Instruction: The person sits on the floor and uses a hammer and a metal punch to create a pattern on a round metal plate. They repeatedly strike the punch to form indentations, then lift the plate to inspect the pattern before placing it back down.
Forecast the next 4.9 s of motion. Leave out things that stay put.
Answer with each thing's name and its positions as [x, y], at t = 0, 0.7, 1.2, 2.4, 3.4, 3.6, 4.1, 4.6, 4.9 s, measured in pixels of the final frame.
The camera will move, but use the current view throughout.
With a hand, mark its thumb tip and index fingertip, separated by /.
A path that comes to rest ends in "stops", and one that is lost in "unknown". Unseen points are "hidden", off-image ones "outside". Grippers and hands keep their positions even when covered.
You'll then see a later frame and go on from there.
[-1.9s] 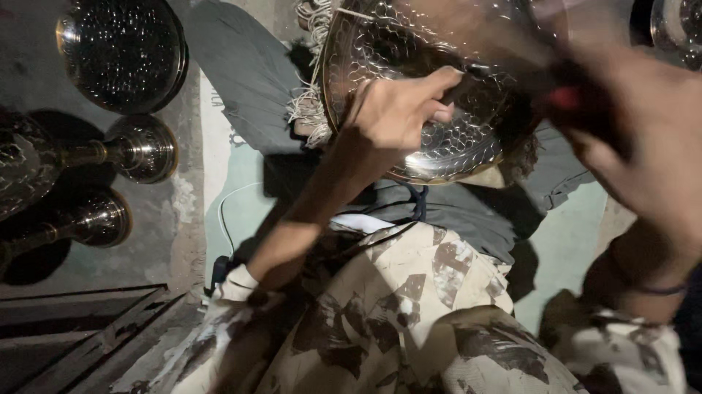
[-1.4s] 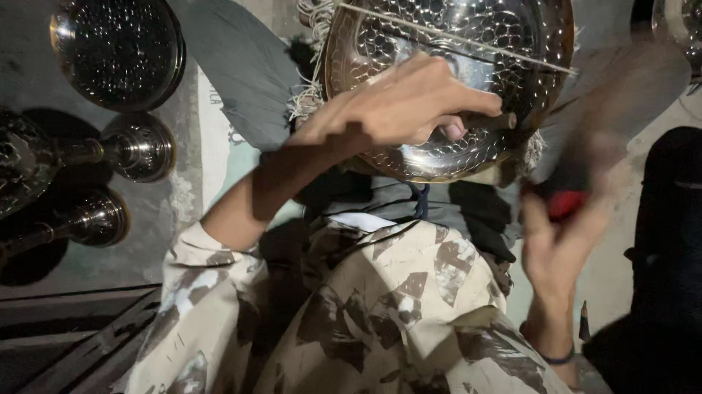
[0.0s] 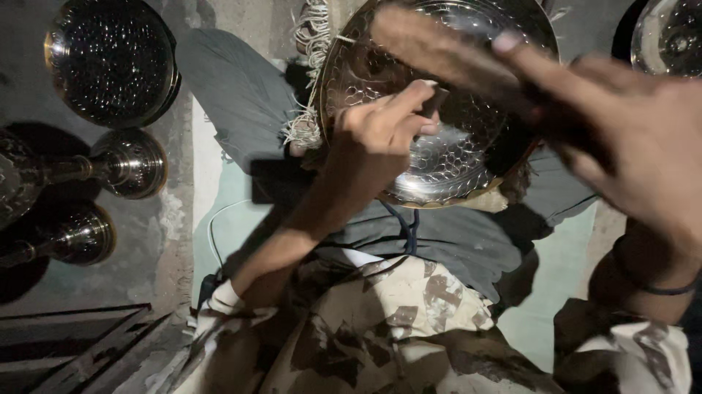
wooden mallet with red patch: [483, 77] [571, 132] [660, 143] [500, 47] [494, 88] [504, 96] [654, 117] [632, 165] [518, 212]
metal punch: [432, 105] [473, 124] [458, 100] [440, 101] [423, 111] [432, 108] [442, 105] [464, 129] [466, 163]
left hand: [431, 115]/[430, 101] [449, 119]/[472, 103] [433, 109]/[455, 84] [430, 110]/[431, 97] [422, 116]/[422, 107] [430, 114]/[428, 119] [430, 130]/[417, 129] [445, 131]/[472, 113] [459, 151]/[481, 143]
right hand: [553, 144]/[521, 58] [543, 196]/[560, 159] [576, 160]/[629, 103] [553, 136]/[523, 41] [567, 143]/[515, 55] [562, 165]/[535, 67] [602, 166]/[611, 140] [544, 214]/[571, 144] [492, 251]/[540, 202]

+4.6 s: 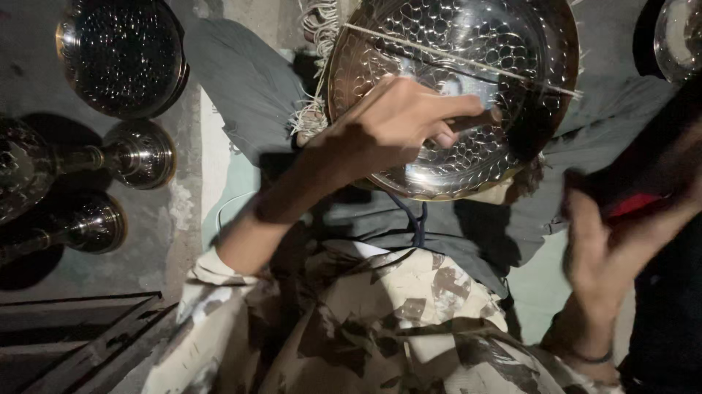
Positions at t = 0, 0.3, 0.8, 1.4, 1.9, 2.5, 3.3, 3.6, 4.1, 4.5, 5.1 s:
wooden mallet with red patch: [653, 159] [529, 207] [645, 170] [505, 88] [523, 28] [422, 65] [528, 119] [535, 162] [596, 214] [585, 207] [589, 199]
metal punch: [476, 120] [477, 156] [438, 109] [425, 108] [395, 105] [402, 110] [449, 115] [473, 135] [469, 168] [483, 166] [464, 114]
left hand: [456, 122]/[484, 104] [470, 143]/[493, 135] [436, 113]/[449, 104] [421, 114]/[424, 108] [403, 125]/[396, 113] [402, 132]/[403, 118] [447, 122]/[449, 113] [461, 143]/[483, 120] [467, 169]/[489, 155] [460, 170]/[498, 152] [454, 136]/[489, 110]
right hand: [556, 209]/[587, 137] [502, 246]/[552, 197] [562, 201]/[674, 181] [567, 143]/[543, 37] [575, 101]/outside [559, 68]/[466, 42] [576, 194]/[587, 93] [542, 229]/[570, 169] [510, 228]/[585, 207] [516, 224]/[599, 220] [523, 231]/[609, 199]

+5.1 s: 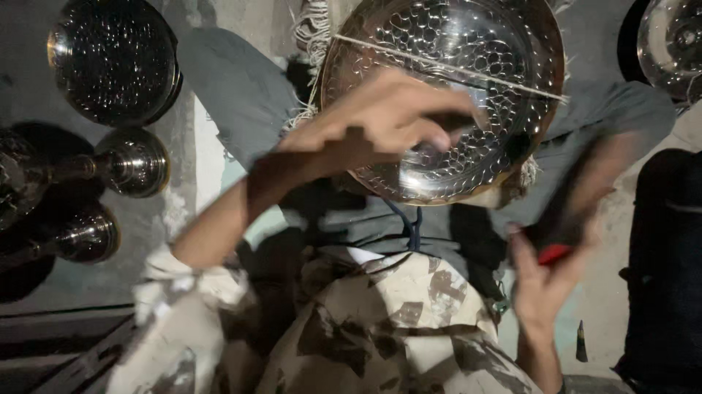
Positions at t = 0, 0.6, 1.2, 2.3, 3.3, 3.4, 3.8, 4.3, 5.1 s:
wooden mallet with red patch: [579, 202] [540, 76] [518, 54] [603, 197] [638, 116] [627, 102] [540, 46] [459, 66] [607, 156]
metal punch: [455, 120] [404, 117] [433, 123] [486, 165] [425, 126] [415, 127] [401, 126] [419, 121] [480, 155]
left hand: [445, 143]/[479, 116] [410, 129]/[407, 127] [416, 131]/[431, 124] [451, 158]/[503, 147] [426, 132]/[432, 109] [423, 139]/[416, 112] [413, 141]/[400, 119] [418, 136]/[416, 117] [458, 163]/[485, 144]
right hand: [516, 234]/[598, 203] [551, 132]/[602, 69] [551, 135]/[511, 31] [534, 229]/[612, 206] [559, 178]/[640, 128] [552, 151]/[641, 96] [536, 98]/[562, 15] [529, 132]/[471, 50] [550, 205]/[578, 150]

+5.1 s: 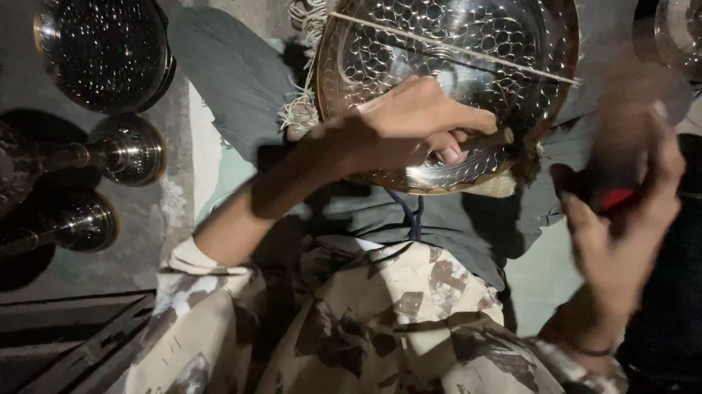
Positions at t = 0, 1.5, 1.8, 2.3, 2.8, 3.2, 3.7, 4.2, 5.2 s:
wooden mallet with red patch: [620, 142] [567, 67] [558, 29] [495, 87] [656, 134] [634, 208] [593, 176] [568, 128] [546, 43]
metal punch: [485, 141] [425, 104] [417, 108] [451, 118] [499, 148] [501, 160] [509, 145] [500, 130] [435, 101]
left hand: [462, 150]/[490, 130] [429, 125]/[417, 102] [426, 126]/[413, 92] [447, 121]/[456, 112] [479, 150]/[502, 134] [471, 166]/[508, 148] [483, 151]/[521, 124] [485, 134]/[516, 103] [438, 116]/[435, 112]
right hand: [556, 194]/[589, 136] [570, 142]/[607, 36] [550, 82]/outside [577, 128]/[524, 38] [567, 180]/[656, 137] [551, 210]/[656, 196] [544, 211]/[620, 183] [568, 180]/[611, 101] [570, 108]/[573, 21]

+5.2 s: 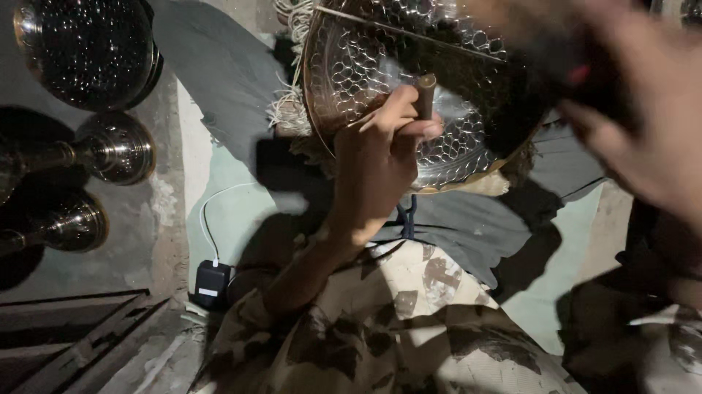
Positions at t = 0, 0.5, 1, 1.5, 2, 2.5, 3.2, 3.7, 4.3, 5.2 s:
wooden mallet with red patch: [537, 38] [610, 48] [641, 138] [634, 214] [616, 156] [597, 86] [491, 72] [499, 15] [472, 33] [654, 141]
metal punch: [424, 98] [439, 101] [506, 144] [505, 160] [502, 119] [491, 110] [424, 105] [419, 96] [425, 94] [494, 114]
left hand: [428, 114]/[425, 109] [430, 120]/[437, 113] [485, 136]/[540, 116] [488, 150]/[519, 150] [474, 124]/[513, 94] [465, 120]/[491, 97] [415, 116]/[422, 96] [422, 104]/[421, 95] [426, 108]/[428, 104] [482, 137]/[514, 95]
right hand: [562, 105]/[565, 16] [587, 146]/[535, 52] [555, 180]/[651, 161] [539, 210]/[600, 179] [541, 198]/[607, 163] [566, 149]/[635, 59] [591, 103]/[515, 37] [593, 92]/outside [578, 84]/[483, 1] [556, 177]/[651, 155]

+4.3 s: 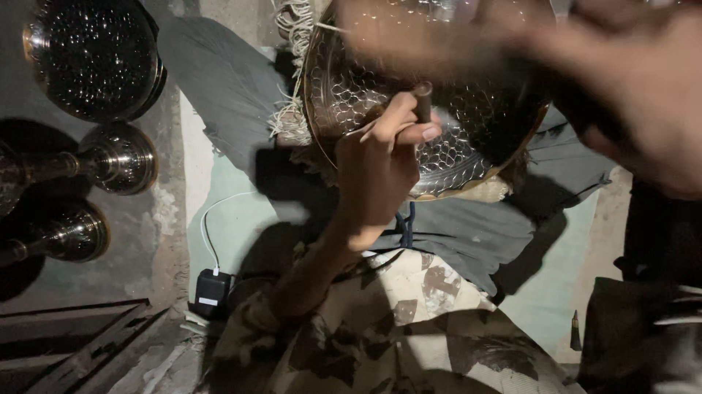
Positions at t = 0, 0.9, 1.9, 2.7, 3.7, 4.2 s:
wooden mallet with red patch: [466, 46] [646, 148] [595, 173] [668, 96] [456, 83] [670, 134]
metal punch: [422, 104] [489, 123] [504, 128] [491, 112] [412, 115] [472, 98]
left hand: [424, 117]/[425, 114] [478, 145]/[509, 105] [485, 124]/[521, 100] [460, 104]/[500, 89] [422, 123]/[410, 107] [458, 110]/[481, 73]
right hand: [570, 94]/[476, 16] [552, 183]/[644, 161] [536, 211]/[618, 180] [590, 149]/[630, 89] [556, 85]/outside [579, 179]/outside

